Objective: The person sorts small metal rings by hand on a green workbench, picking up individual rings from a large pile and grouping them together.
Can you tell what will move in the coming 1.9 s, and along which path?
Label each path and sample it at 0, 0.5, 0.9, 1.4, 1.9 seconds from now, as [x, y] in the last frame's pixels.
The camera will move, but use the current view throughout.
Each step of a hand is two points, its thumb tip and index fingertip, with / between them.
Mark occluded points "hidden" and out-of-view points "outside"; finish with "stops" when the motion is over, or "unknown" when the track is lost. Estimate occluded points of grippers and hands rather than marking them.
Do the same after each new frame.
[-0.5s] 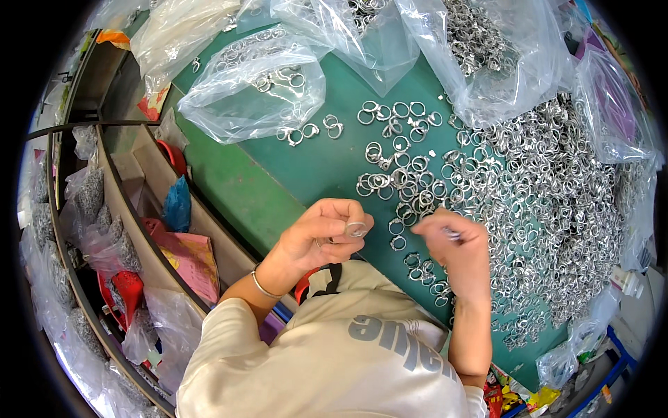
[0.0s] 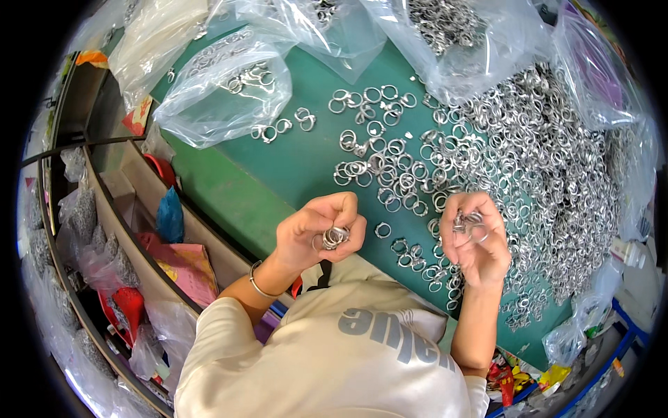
left hand: [333, 214]/[327, 225] [390, 262]/[404, 241] [388, 223]/[397, 201] [420, 265]/[427, 256] [413, 240]/[417, 232]
right hand: [470, 228]/[462, 213] [413, 271]/[423, 259] [494, 247]/[497, 242] [442, 274]/[448, 261] [430, 251]/[438, 238]

